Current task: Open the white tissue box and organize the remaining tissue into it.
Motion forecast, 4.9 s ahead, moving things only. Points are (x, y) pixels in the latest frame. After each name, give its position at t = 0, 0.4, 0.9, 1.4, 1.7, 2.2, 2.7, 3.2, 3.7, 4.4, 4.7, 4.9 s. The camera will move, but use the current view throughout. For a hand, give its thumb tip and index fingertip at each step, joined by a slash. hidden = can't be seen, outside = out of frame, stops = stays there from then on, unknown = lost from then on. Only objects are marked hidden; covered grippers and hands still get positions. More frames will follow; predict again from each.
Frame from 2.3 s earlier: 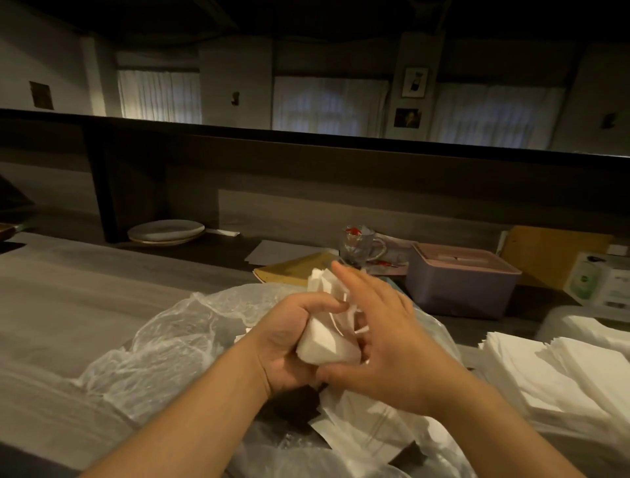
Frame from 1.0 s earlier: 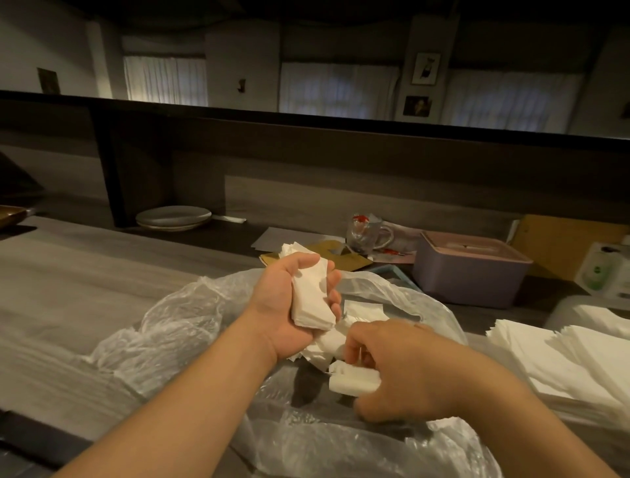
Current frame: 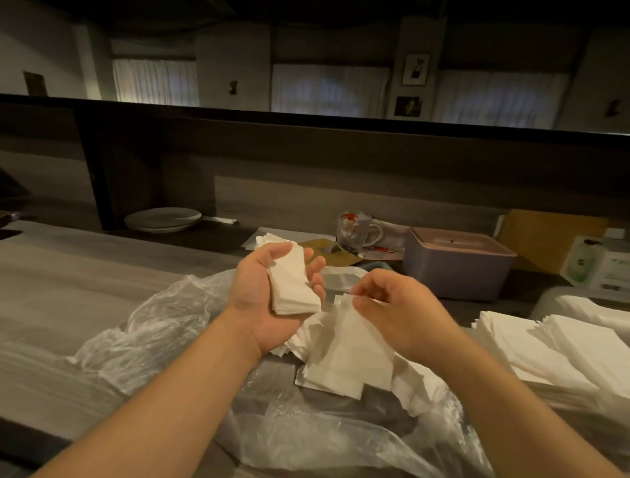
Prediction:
stack of folded white tissues: (290, 281) (301, 285) (322, 307) (324, 308) (310, 290) (283, 276) (284, 273) (270, 269) (293, 275) (283, 275) stops
folded white tissue: (356, 345) (367, 309) (341, 319) hidden hidden hidden hidden hidden hidden hidden hidden hidden
loose white tissues: hidden (327, 372) (327, 372) (327, 372) (327, 372) (311, 341) (311, 327) (338, 296) (362, 320) (356, 364) (335, 377) (316, 379)
left hand: (298, 251)/(319, 253) (314, 256)/(330, 259) (340, 248)/(378, 281) (350, 282)/(366, 280) (332, 273)/(337, 266) (289, 242)/(303, 246) (290, 240)/(306, 243) (277, 237)/(292, 239) (312, 256)/(320, 250) (293, 250)/(306, 246) stops
right hand: (353, 294)/(348, 294) (364, 263)/(363, 268) (349, 267)/(346, 260) (306, 349)/(326, 239) (335, 282)/(347, 237) (284, 353)/(307, 303) (326, 339)/(309, 303) (349, 274)/(342, 270) (367, 271)/(348, 275) (387, 334)/(332, 314) (362, 374)/(322, 330) (334, 369)/(308, 335)

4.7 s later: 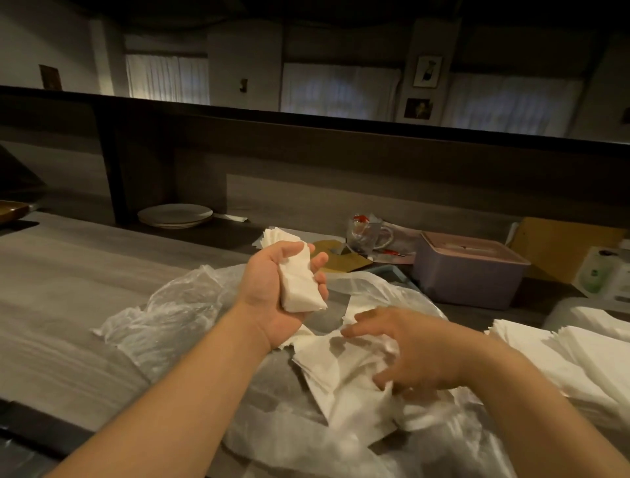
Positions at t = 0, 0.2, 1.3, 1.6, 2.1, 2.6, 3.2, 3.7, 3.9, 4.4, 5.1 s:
stack of folded white tissues: (297, 276) (297, 277) (291, 269) (336, 290) (337, 304) (327, 290) (319, 292) (328, 304) stops
loose white tissues: (349, 379) (330, 381) (382, 273) (349, 284) hidden hidden hidden hidden hidden hidden hidden
small bunch of white tissues: hidden hidden (407, 381) (407, 381) (407, 381) (407, 381) (400, 383) (402, 378) (403, 376) (386, 390) (397, 344)
left hand: (310, 251)/(320, 249) (308, 251)/(320, 248) (304, 248)/(307, 238) (335, 248)/(368, 260) (346, 246)/(379, 270) (343, 249)/(358, 267) (340, 261)/(346, 267) (353, 280)/(355, 287) (353, 281)/(357, 287) (349, 277)/(350, 283) (350, 282)/(353, 290)
right hand: (373, 377)/(334, 332) (346, 371)/(319, 336) (387, 263)/(378, 256) (359, 281)/(349, 281) (312, 348)/(332, 237) (341, 296)/(341, 274) (376, 386)/(378, 337) (375, 384)/(377, 344) (367, 374)/(361, 338) (384, 440)/(363, 361) (374, 329)/(370, 296)

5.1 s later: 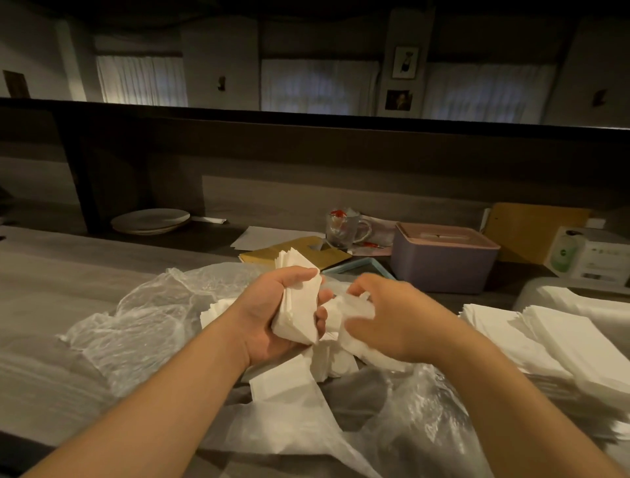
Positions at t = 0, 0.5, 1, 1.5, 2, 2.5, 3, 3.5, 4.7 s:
stack of folded white tissues: (298, 301) (299, 305) (300, 293) (314, 294) (311, 308) (281, 285) (284, 295) (285, 295) (318, 306)
small bunch of white tissues: (362, 335) (368, 328) (348, 300) hidden hidden hidden hidden hidden hidden
small folded white tissue: hidden hidden hidden hidden hidden (330, 312) (332, 318) (340, 301) (353, 299)
left hand: (321, 277)/(327, 285) (320, 278)/(323, 287) (324, 272)/(331, 275) (323, 256)/(345, 270) (336, 293)/(353, 279) (293, 256)/(295, 259) (296, 269)/(298, 274) (298, 269)/(294, 273) (322, 320)/(335, 286)
right hand: (347, 322)/(343, 290) (377, 318)/(373, 289) (342, 280)/(330, 267) (322, 285)/(333, 235) (286, 356)/(301, 239) (331, 322)/(334, 303) (339, 329)/(326, 296) (346, 302)/(342, 296) (365, 269)/(355, 275)

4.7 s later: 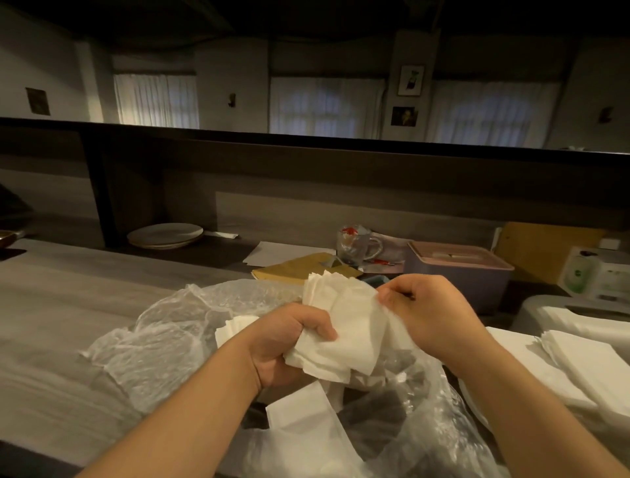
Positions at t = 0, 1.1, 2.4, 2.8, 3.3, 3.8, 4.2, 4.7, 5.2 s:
stack of folded white tissues: (335, 327) (337, 323) (327, 304) (326, 308) (328, 310) (333, 311) (336, 311) (337, 310) (337, 317)
small folded white tissue: (369, 320) (406, 271) (350, 290) (363, 269) (359, 307) hidden hidden hidden hidden
left hand: (340, 341)/(352, 306) (354, 332)/(340, 300) (320, 266)/(360, 277) (305, 259)/(348, 276) (346, 317)/(353, 286) (332, 270)/(354, 283) (337, 279)/(354, 285) (335, 277)/(359, 289) (337, 274)/(361, 289)
right hand: (381, 289)/(371, 296) (422, 244)/(412, 230) (345, 284)/(338, 285) (356, 270)/(346, 278) (360, 283)/(362, 284) (350, 283)/(350, 287) (357, 289)/(354, 287) (364, 274)/(363, 273) (346, 289)/(349, 282)

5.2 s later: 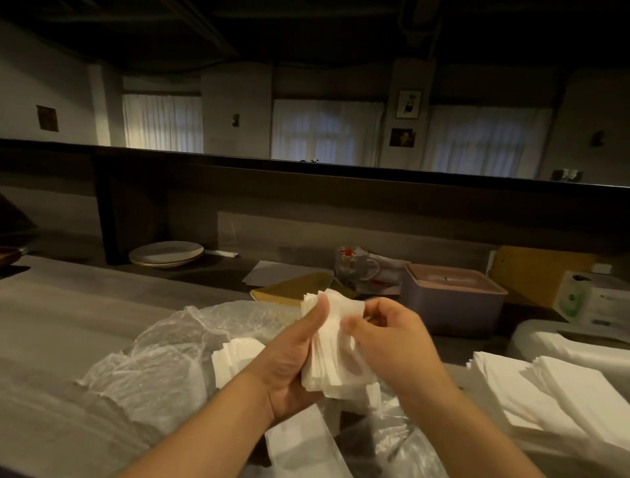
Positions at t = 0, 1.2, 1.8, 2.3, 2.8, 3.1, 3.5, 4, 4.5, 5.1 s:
stack of folded white tissues: (335, 343) outside (542, 360) (529, 370) (533, 374) stops
small stack of folded white tissues: hidden hidden hidden hidden hidden hidden (295, 399) (297, 405) (300, 348) (316, 348)
left hand: (335, 301)/(358, 314) outside (551, 375)/(510, 361) (532, 324)/(467, 320) (530, 300)/(503, 302) (383, 299)/(396, 320) (303, 372)/(293, 391) (327, 405)/(301, 389) (321, 328)/(316, 330) (294, 296)/(337, 320)
right hand: (343, 314)/(347, 308) outside (531, 320)/(528, 314) (578, 340)/(580, 336) (597, 320)/(603, 303) (398, 348)/(392, 349) (353, 382)/(358, 369) (344, 382)/(336, 362) (363, 330)/(352, 309) (334, 334)/(332, 316)

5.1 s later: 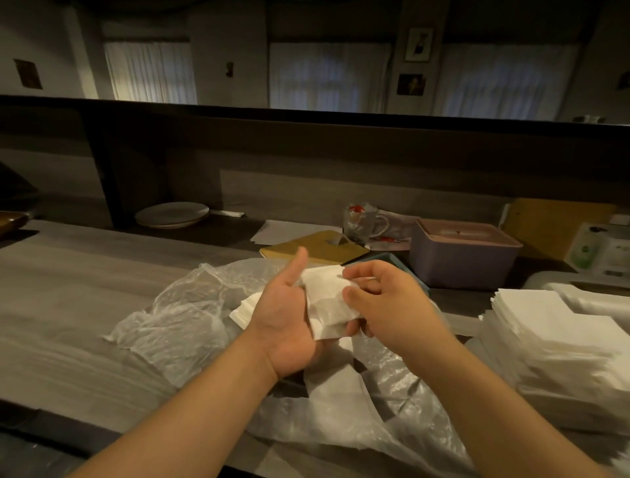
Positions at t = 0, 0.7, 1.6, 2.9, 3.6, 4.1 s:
small stack of folded white tissues: (329, 301) (292, 291) (285, 291) (295, 302) (299, 306) (316, 300)
long white tissue sheet: (338, 394) (338, 390) (357, 372) (370, 363) (371, 352) (328, 333)
left hand: (306, 252)/(349, 274) (273, 245)/(314, 255) (272, 247)/(307, 260) (287, 257)/(319, 276) (292, 260)/(322, 281) (316, 261)/(366, 289)
right hand: (346, 287)/(344, 271) (325, 348)/(334, 335) (343, 349)/(346, 330) (361, 339)/(352, 324) (369, 325)/(364, 325) (338, 297)/(331, 284)

